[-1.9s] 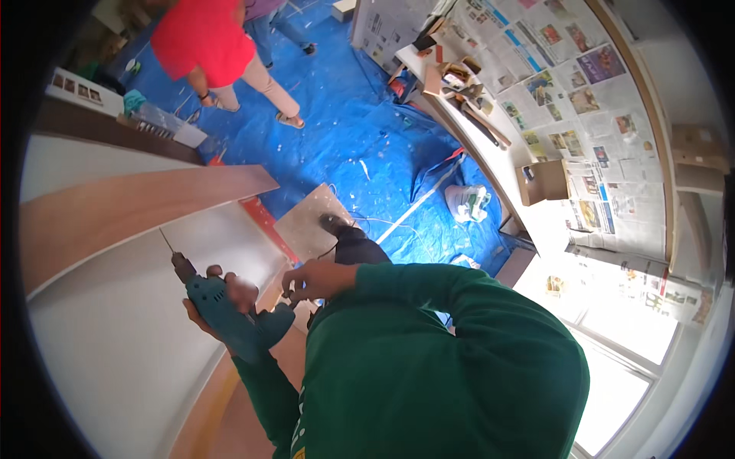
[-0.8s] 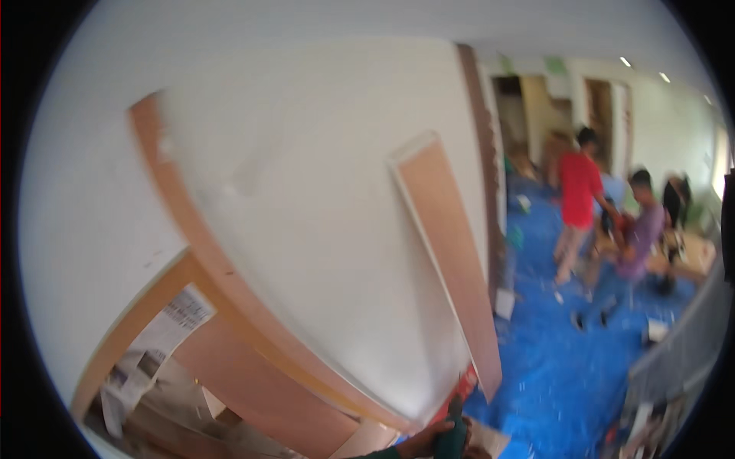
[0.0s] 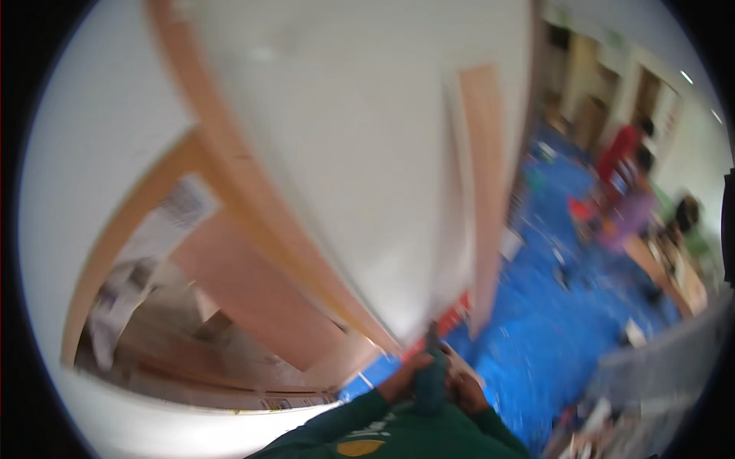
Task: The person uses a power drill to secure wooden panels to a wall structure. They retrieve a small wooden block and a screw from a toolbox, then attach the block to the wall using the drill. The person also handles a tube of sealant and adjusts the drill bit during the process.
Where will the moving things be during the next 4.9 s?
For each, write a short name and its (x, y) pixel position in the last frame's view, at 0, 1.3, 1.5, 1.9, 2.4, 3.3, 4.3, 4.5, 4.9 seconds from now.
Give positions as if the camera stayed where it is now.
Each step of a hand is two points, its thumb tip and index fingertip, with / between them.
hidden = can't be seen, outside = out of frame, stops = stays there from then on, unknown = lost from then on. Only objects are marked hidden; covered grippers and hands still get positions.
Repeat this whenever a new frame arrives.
teal power drill: (431, 376) (432, 381) (430, 379) (436, 381) (433, 378) (441, 379) (442, 384) (447, 393) (447, 391)
small metal chuck key: hidden hidden (480, 401) (474, 362) (486, 370) (478, 356) (478, 356) (482, 365) (469, 364)
left hand: (427, 357)/(445, 355) (429, 365)/(454, 368) (428, 359)/(452, 365) (438, 342)/(463, 365) (446, 348)/(459, 350) (465, 359)/(460, 350) (463, 354)/(466, 356) (473, 365)/(473, 362) (468, 360)/(471, 363)
right hand: (450, 380)/(447, 377) (454, 411)/(456, 410) (486, 406)/(483, 403) (480, 368)/(483, 364) (492, 371)/(490, 370) (487, 354)/(482, 358) (484, 355)/(475, 370) (486, 354)/(476, 371) (473, 355)/(466, 364)

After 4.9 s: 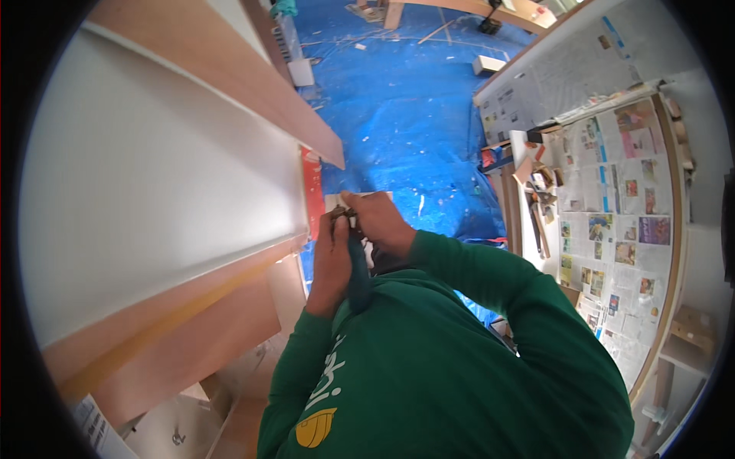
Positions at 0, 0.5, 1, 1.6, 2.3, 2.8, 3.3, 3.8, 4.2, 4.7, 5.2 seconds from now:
teal power drill: (357, 262) (354, 257) (345, 268) (352, 276) (358, 271) (352, 277) (343, 278) (325, 275) (330, 280) (340, 266) (333, 265)
small metal chuck key: (350, 212) hidden hidden (360, 240) (367, 238) (372, 237) (376, 245) (386, 249) hidden hidden hidden
left hand: (342, 216)/(350, 213) (344, 209)/(355, 211) (337, 226)/(345, 223) (354, 241)/(355, 241) (357, 236)/(362, 237) (351, 244)/(356, 241) (333, 241)/(337, 243) (290, 240)/(310, 244) (299, 250)/(313, 252) (318, 235)/(327, 239) (310, 231)/(322, 235)
right hand: (344, 203)/(349, 214) (344, 196)/(357, 209) (357, 230)/(349, 215) (363, 223)/(362, 237) (363, 226)/(364, 222) (379, 252)/(371, 251) (382, 243)/(382, 245) (387, 258)/(389, 258) (396, 270)/(394, 268) (384, 268)/(386, 257) (397, 267)/(388, 265)

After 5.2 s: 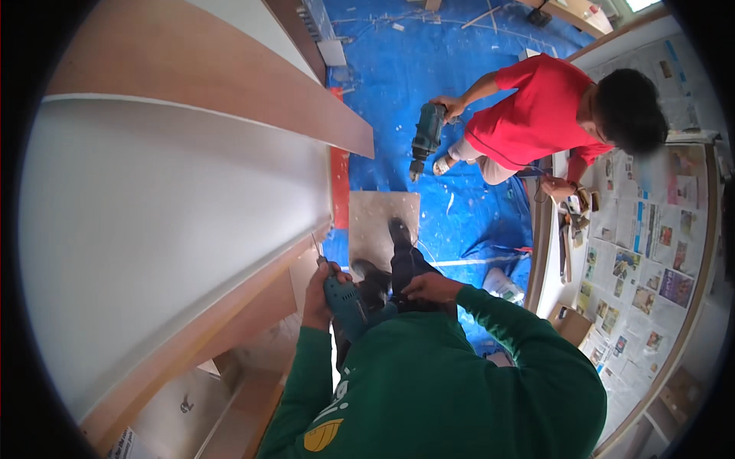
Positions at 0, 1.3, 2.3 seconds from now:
teal power drill: (345, 303) (343, 321) (374, 230)
left hand: (323, 266)/(336, 270) (342, 298)/(346, 294) (354, 223)/(358, 221)
right hand: (411, 300)/(403, 295) (350, 211)/(349, 219) (410, 295)/(414, 295)

